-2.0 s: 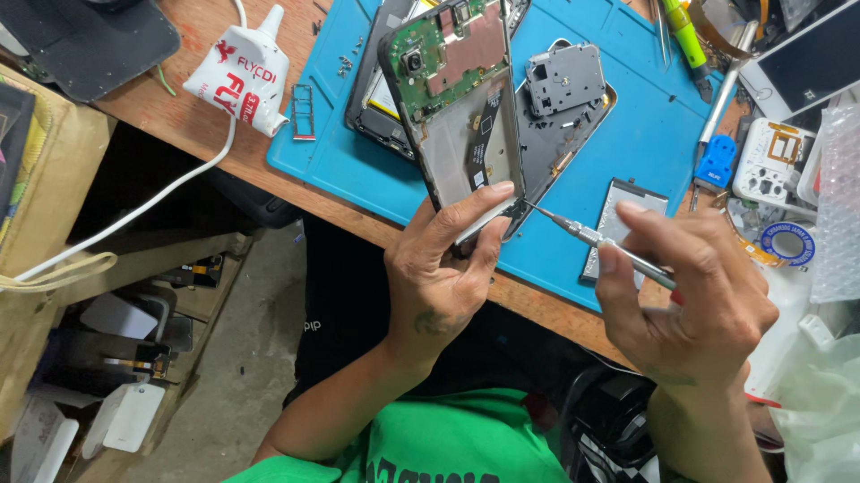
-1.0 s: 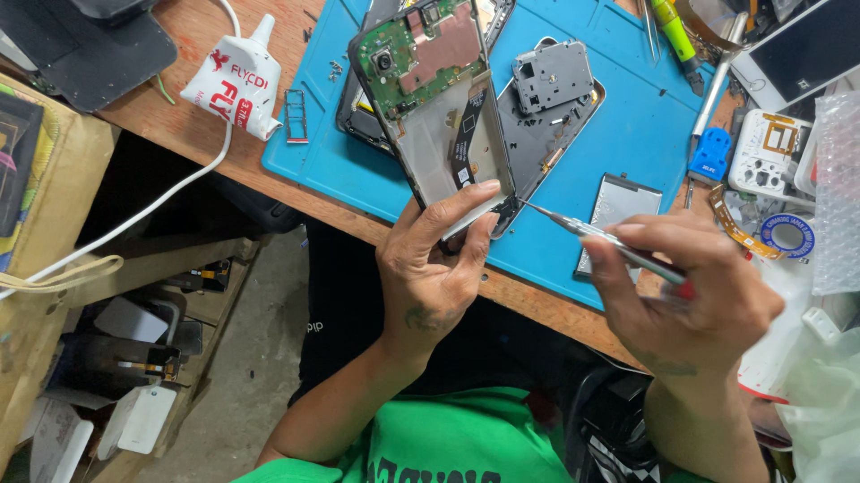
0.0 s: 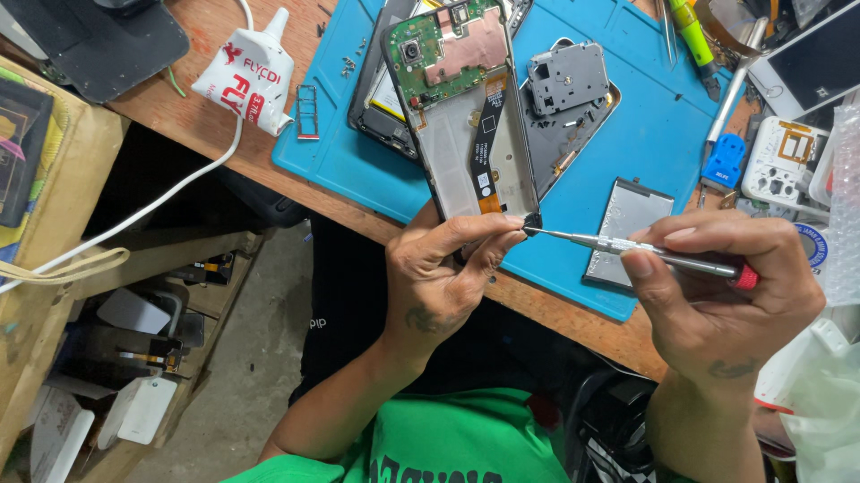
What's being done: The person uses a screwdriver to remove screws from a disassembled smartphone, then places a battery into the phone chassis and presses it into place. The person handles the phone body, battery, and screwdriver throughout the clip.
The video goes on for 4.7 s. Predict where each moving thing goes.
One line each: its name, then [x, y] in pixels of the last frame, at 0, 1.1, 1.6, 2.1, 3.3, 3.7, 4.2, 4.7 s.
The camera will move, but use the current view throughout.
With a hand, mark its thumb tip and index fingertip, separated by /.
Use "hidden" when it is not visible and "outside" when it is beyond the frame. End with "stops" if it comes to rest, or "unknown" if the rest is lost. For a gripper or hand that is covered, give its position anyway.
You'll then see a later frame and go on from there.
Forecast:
smartphone chassis with green circuit board: [464, 117] [471, 120] [455, 118] [449, 117] [442, 118] [443, 117] [439, 118] [393, 116]
silver precision screwdriver with red cap: [640, 251] [636, 248] [650, 261] [604, 270] [578, 276] [573, 276] [575, 270] [600, 257]
left hand: [514, 238]/[514, 218] [504, 243]/[513, 228] [502, 225]/[487, 177] [500, 219]/[486, 168] [457, 210]/[366, 134] [454, 208]/[446, 158] [453, 204]/[441, 158] [440, 203]/[411, 154]
right hand: [634, 242]/[686, 243] [628, 244]/[686, 229] [635, 254]/[712, 237] [580, 263]/[643, 249] [561, 263]/[585, 233] [561, 257]/[574, 242] [535, 280]/[594, 250] [580, 255]/[623, 257]

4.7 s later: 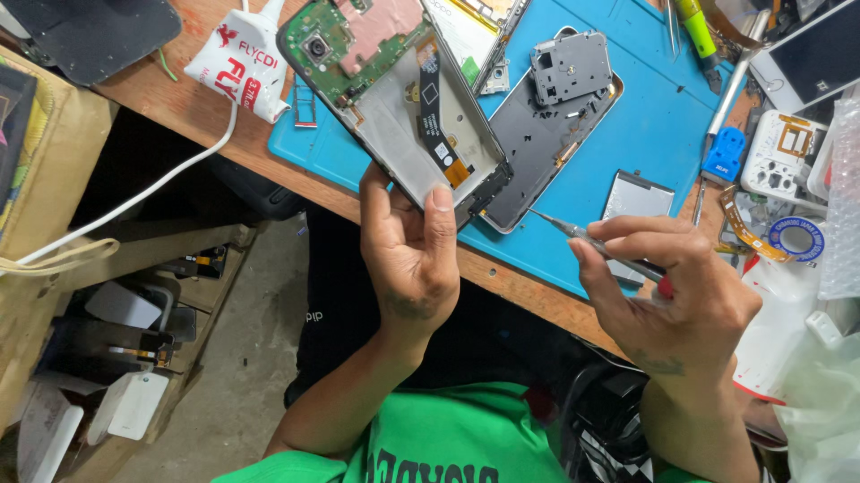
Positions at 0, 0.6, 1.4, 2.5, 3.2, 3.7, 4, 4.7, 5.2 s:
smartphone chassis with green circuit board: [396, 105] [395, 106] [419, 116] [434, 119] [456, 119] [457, 120] [470, 123] stops
silver precision screwdriver with red cap: [603, 250] [595, 232] [632, 243] [646, 243] [623, 235] [627, 238] [634, 245] [633, 261] [649, 266]
left hand: [443, 194]/[413, 144] [440, 196]/[409, 145] [449, 202]/[425, 148] [453, 210]/[363, 133] [512, 240]/[514, 216] [501, 238]/[514, 218] [510, 236]/[521, 217] [517, 239]/[520, 220] [500, 215]/[488, 157]
right hand: [582, 248]/[627, 250] [581, 234]/[622, 237] [606, 236]/[685, 241] [629, 240]/[706, 239] [626, 233]/[670, 221] [618, 239]/[676, 231] [613, 248]/[684, 230] [603, 262]/[680, 245] [615, 267]/[706, 247]

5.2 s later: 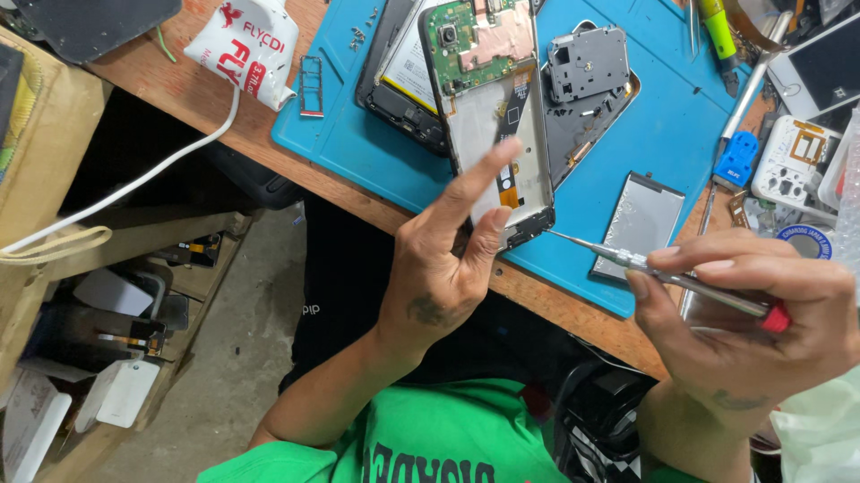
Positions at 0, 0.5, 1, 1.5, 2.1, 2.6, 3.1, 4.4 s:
smartphone chassis with green circuit board: [490, 114] [492, 115] [488, 112] [448, 118] [447, 117] [446, 116] [373, 109] [381, 114]
silver precision screwdriver with red cap: [665, 274] [620, 274] [601, 274] [577, 274] [572, 266] [581, 264] [636, 208] [622, 228]
left hand: [512, 215]/[503, 154] [492, 210]/[441, 132] [493, 210]/[423, 132] [476, 212]/[455, 184] [476, 211]/[456, 192] [478, 210]/[454, 192] [439, 204]/[407, 168] [427, 207]/[391, 149]
right hand: [628, 273]/[729, 257] [587, 267]/[666, 255] [584, 288]/[631, 258] [563, 296]/[601, 244] [563, 294]/[595, 245] [566, 263]/[611, 240] [616, 205]/[667, 210] [609, 232]/[661, 244]

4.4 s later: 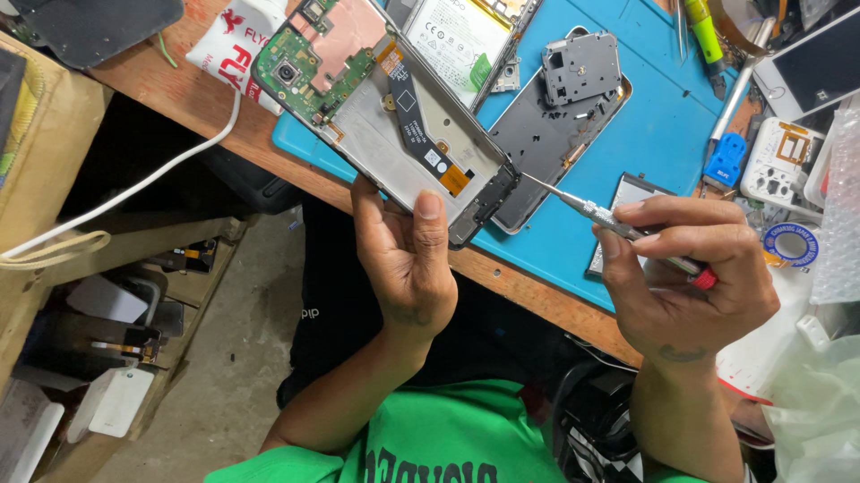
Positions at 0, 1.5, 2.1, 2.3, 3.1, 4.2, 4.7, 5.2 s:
smartphone chassis with green circuit board: [386, 114] [390, 113] [424, 111] [429, 111] stops
silver precision screwdriver with red cap: [618, 225] [614, 231] [612, 229] [602, 234] [623, 231] [617, 232] [614, 242] [611, 235]
left hand: [429, 204]/[395, 148] [432, 202]/[404, 147] [460, 211]/[444, 180] [461, 211]/[445, 187] [462, 207]/[447, 177] stops
right hand: [606, 229]/[656, 240] [602, 229]/[649, 242] [607, 221]/[654, 225] [621, 243]/[653, 202] [617, 234]/[661, 198] [605, 242]/[651, 220] [591, 235]/[630, 223] [584, 231]/[636, 215]

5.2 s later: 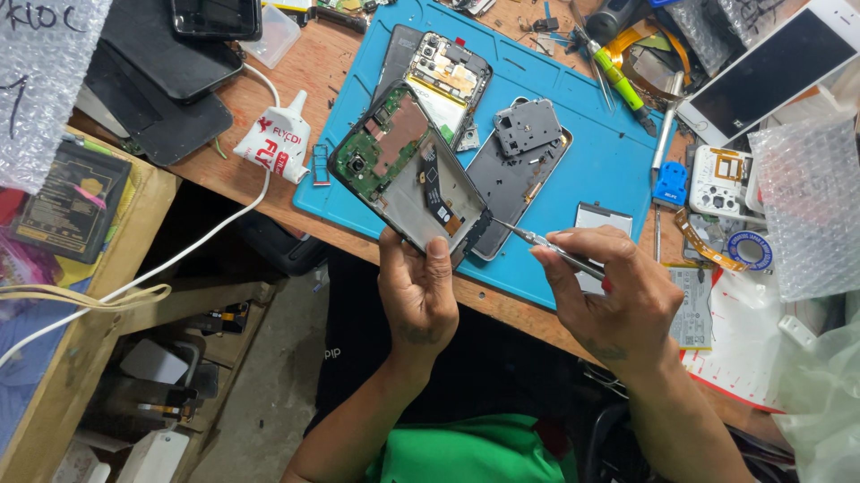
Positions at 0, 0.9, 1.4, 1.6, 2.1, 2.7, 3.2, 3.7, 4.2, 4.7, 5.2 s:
smartphone chassis with green circuit board: [411, 172] [364, 172] [359, 176] [358, 177] [356, 175] [350, 178] [354, 177] [352, 177] [354, 177] [360, 175] [365, 173]
silver precision screwdriver with red cap: [554, 251] [566, 228] [533, 226] [537, 225] [539, 222] [537, 219] [537, 218] [530, 204] [550, 219] [526, 250] [528, 252]
left hand: [438, 245]/[429, 220] [401, 244]/[379, 201] [411, 248]/[382, 204] [412, 251]/[376, 201] [410, 250]/[373, 201] [407, 249]/[369, 201] [410, 250]/[370, 201] [409, 250]/[373, 203] [405, 243]/[379, 202] [403, 245]/[379, 195] [408, 247]/[385, 196]
right hand: [535, 251]/[567, 233] [549, 227]/[584, 224] [518, 230]/[542, 221] [525, 227]/[548, 217] [526, 224]/[553, 213] [524, 223]/[551, 210] [526, 222]/[553, 216] [521, 208]/[545, 204] [542, 222]/[571, 221] [523, 257]/[552, 249] [522, 259]/[549, 251]

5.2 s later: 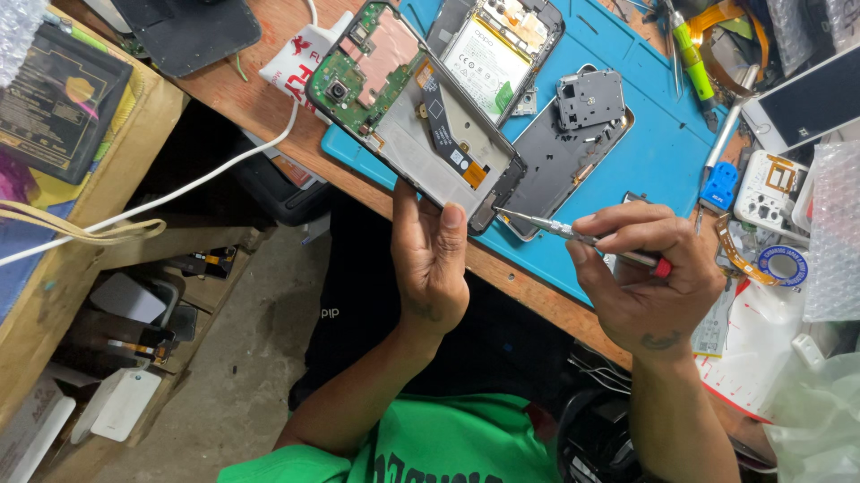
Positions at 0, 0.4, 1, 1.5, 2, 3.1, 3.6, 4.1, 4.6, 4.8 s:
smartphone chassis with green circuit board: [415, 118] [441, 117] [451, 119] [453, 128] [452, 125] [422, 116] stops
silver precision screwdriver with red cap: [583, 237] [585, 245] [596, 252] [583, 262] [589, 256] [620, 202] [583, 251] stops
left hand: [454, 213]/[431, 150] [473, 214]/[458, 159] [480, 218]/[469, 165] [480, 219]/[468, 165] [481, 219]/[469, 165] [462, 212]/[434, 148] stops
right hand: [574, 244]/[611, 240] [579, 245]/[625, 236] [590, 263]/[625, 220] [564, 254]/[593, 226] [568, 259]/[617, 240] [606, 197]/[645, 206] [570, 251]/[619, 243] [565, 254]/[608, 245] stops

